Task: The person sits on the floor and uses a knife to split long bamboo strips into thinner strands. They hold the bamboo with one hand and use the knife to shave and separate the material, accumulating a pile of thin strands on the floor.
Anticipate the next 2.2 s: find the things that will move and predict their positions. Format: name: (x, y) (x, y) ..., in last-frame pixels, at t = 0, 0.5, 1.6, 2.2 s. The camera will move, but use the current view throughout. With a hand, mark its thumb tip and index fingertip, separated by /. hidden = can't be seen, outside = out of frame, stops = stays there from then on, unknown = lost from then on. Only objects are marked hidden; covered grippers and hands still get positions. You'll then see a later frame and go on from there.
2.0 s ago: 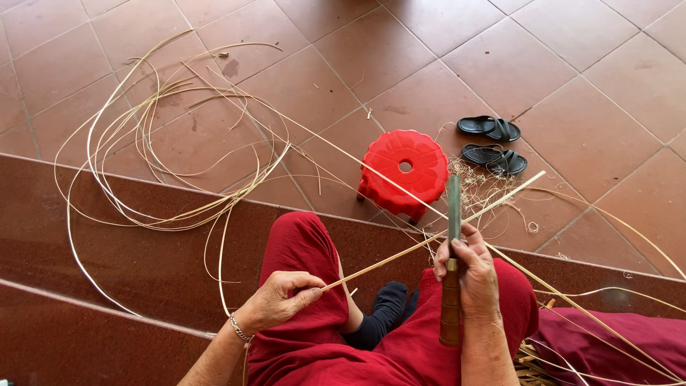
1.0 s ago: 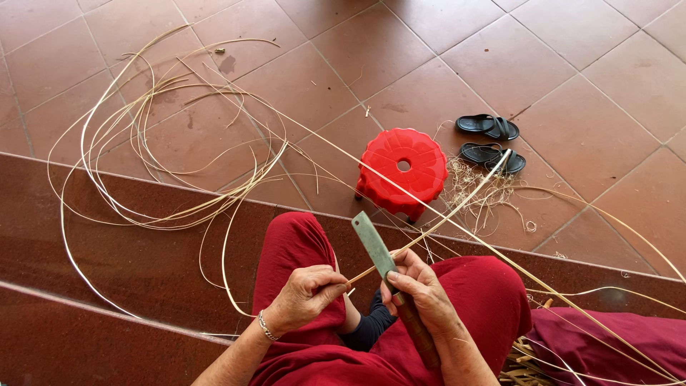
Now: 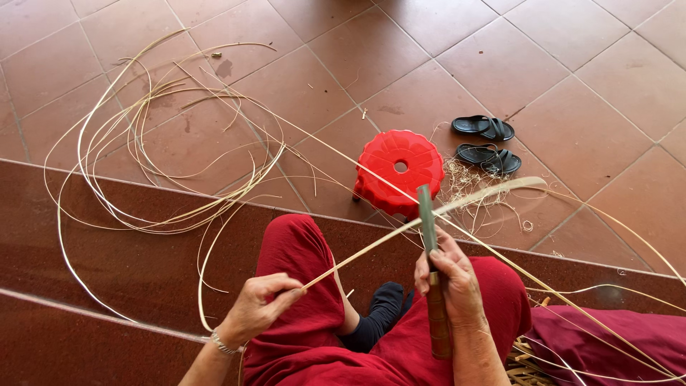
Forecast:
knife with wooden handle: (433, 270) (438, 262) (385, 285) (394, 220)
long bamboo strip: (348, 261) (368, 265) (353, 276) (359, 256)
left hand: (303, 294)/(307, 292) (336, 283)/(343, 279) (335, 291)/(343, 294) (324, 285)/(331, 288)
right hand: (431, 252)/(423, 229) (438, 245)/(434, 220) (384, 270)/(380, 259) (391, 230)/(383, 208)

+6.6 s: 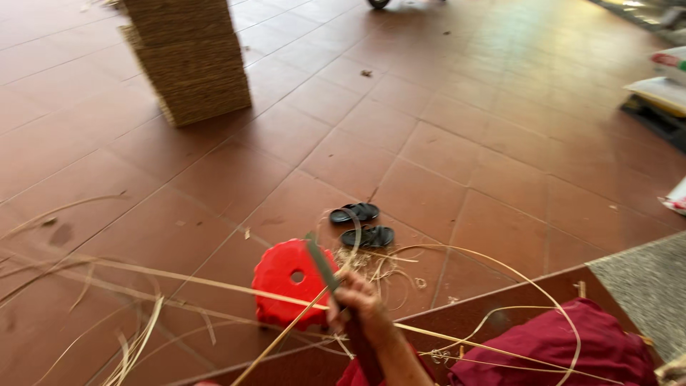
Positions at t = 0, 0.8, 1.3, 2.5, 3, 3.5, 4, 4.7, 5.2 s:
knife with wooden handle: (342, 306) (319, 306) (308, 323) (322, 304) (308, 307) (298, 324) (330, 293) (292, 324) (325, 295)
long bamboo strip: (281, 336) (288, 284) (280, 299) (280, 307) (275, 302) (272, 310) (270, 303) (264, 309) (252, 305)
left hand: (233, 385)/(238, 376) (276, 295)/(283, 296) (275, 306)/(282, 305) (254, 331)/(260, 340) (256, 324)/(263, 319) (264, 319)/(265, 325) (233, 332)/(234, 336) (255, 320)/(259, 321) (214, 333)/(217, 338)
right hand: (339, 292)/(335, 284) (313, 291)/(301, 272) (303, 309)/(290, 289) (319, 287)/(313, 274) (303, 293)/(301, 280) (293, 309)/(288, 297) (328, 277)/(325, 269) (287, 308)/(282, 296) (323, 278)/(322, 269)

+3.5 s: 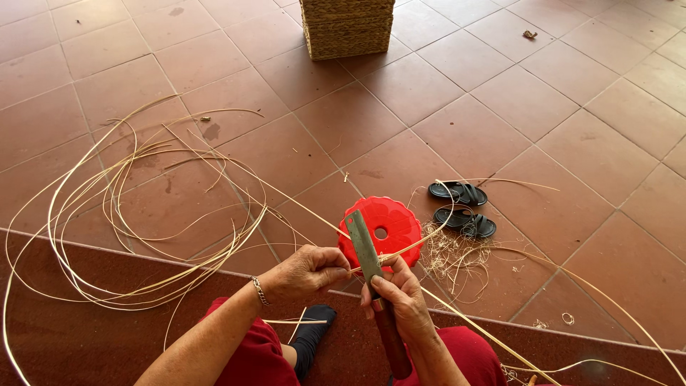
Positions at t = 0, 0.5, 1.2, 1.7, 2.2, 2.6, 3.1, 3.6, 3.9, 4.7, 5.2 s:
knife with wooden handle: (377, 293) (419, 277) (372, 291) (414, 276) (378, 285) (377, 288) (412, 279) (407, 276) (367, 287) (416, 277) (366, 290)
long bamboo strip: (357, 269) (357, 261) (350, 264) (339, 256) (348, 261) (355, 263) (341, 257) (336, 251) (348, 262) (335, 255) (350, 261)
left hand: (348, 274)/(347, 280) (316, 272)/(316, 277) (339, 271)/(341, 273) (301, 266)/(302, 271) (326, 266)/(328, 261) (344, 268)/(344, 269) (304, 266)/(305, 269) (295, 263)/(303, 256) (343, 268)/(344, 265) (298, 263)/(298, 266) (347, 270)/(349, 265)
right hand: (377, 276)/(376, 263) (423, 261)/(423, 251) (371, 273)/(370, 260) (417, 258)/(418, 249) (379, 268)/(380, 257) (378, 271)/(377, 256) (417, 262)/(418, 250) (410, 259)/(411, 250) (366, 270)/(365, 258) (422, 259)/(425, 250) (365, 273)/(366, 261)

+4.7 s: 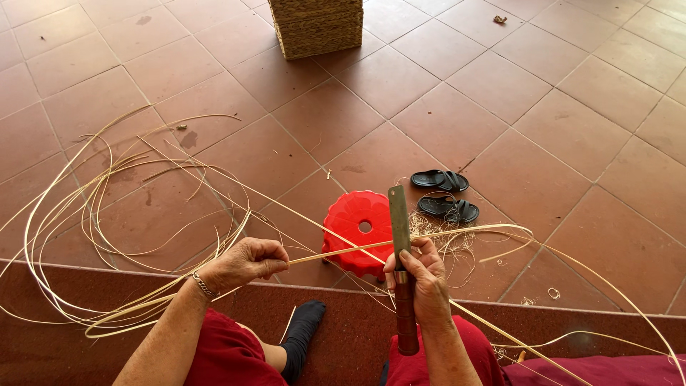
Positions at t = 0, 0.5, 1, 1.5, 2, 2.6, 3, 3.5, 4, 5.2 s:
knife with wooden handle: (402, 269) (354, 287) (377, 278) (398, 274) (427, 266) (371, 280) (395, 276) (425, 273) (462, 287) (518, 304)
long bamboo strip: (322, 255) (337, 259) (344, 260) (329, 259) (319, 254) (351, 258) (350, 257) (335, 257) (327, 261) (278, 234)
left hand: (285, 266)/(286, 269) (334, 269)/(336, 264) (324, 272)/(324, 272) (298, 272)/(297, 272) (272, 265)/(272, 265) (340, 267)/(345, 265) (327, 271)/(331, 271) (300, 270)/(305, 268) (266, 269)/(274, 268) (268, 247)/(273, 243)
right hand: (407, 251)/(409, 242) (353, 270)/(353, 258) (378, 262)/(377, 250) (404, 256)/(403, 247) (432, 249)/(437, 242) (373, 262)/(373, 252) (395, 258)/(395, 249) (431, 257)/(433, 248) (471, 270)/(474, 263) (529, 287)/(536, 265)

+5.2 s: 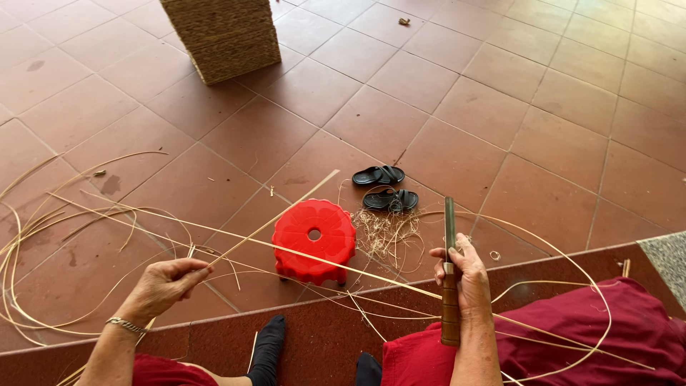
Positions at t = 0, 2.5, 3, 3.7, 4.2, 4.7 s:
knife with wooden handle: (450, 268) hidden hidden (453, 269) (468, 264) (474, 265)
long bamboo strip: (220, 258) outside outside hidden hidden hidden
thin bamboo strip: (512, 285) (512, 285) (512, 285) (512, 285) (512, 285) (386, 298)
left hand: (207, 273)/(213, 268) outside outside (214, 258)/(213, 248) (334, 304)/(341, 291) (380, 290)/(382, 289)

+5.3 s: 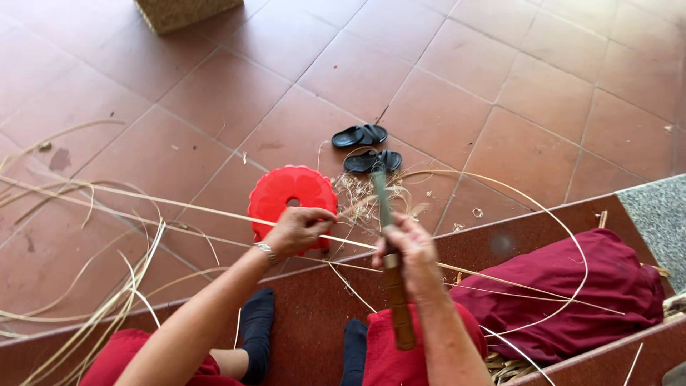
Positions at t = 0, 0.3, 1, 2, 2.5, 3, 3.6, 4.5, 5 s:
knife with wooden handle: (391, 257) (352, 273) (404, 238) (347, 254) (347, 253) (342, 260) (361, 249) (351, 254) (377, 240)
thin bamboo strip: (354, 214) (316, 227) (318, 221) (295, 240) (289, 227) (297, 232) (282, 225) (300, 224) (282, 214)
left hand: (337, 222)/(340, 218) (309, 235)/(314, 233) (279, 229)/(292, 244) (281, 259)/(290, 261) (269, 257)/(279, 251) (282, 245)/(286, 238) (242, 240)/(246, 236) (272, 236)/(274, 231) (218, 232)/(223, 228)
right hand: (390, 228)/(384, 216) (344, 245)/(334, 218) (402, 208)/(394, 186) (337, 227)/(326, 206) (338, 229)/(329, 207) (333, 234)/(324, 219) (360, 220)/(346, 204) (347, 225)/(337, 213) (378, 210)/(370, 190)

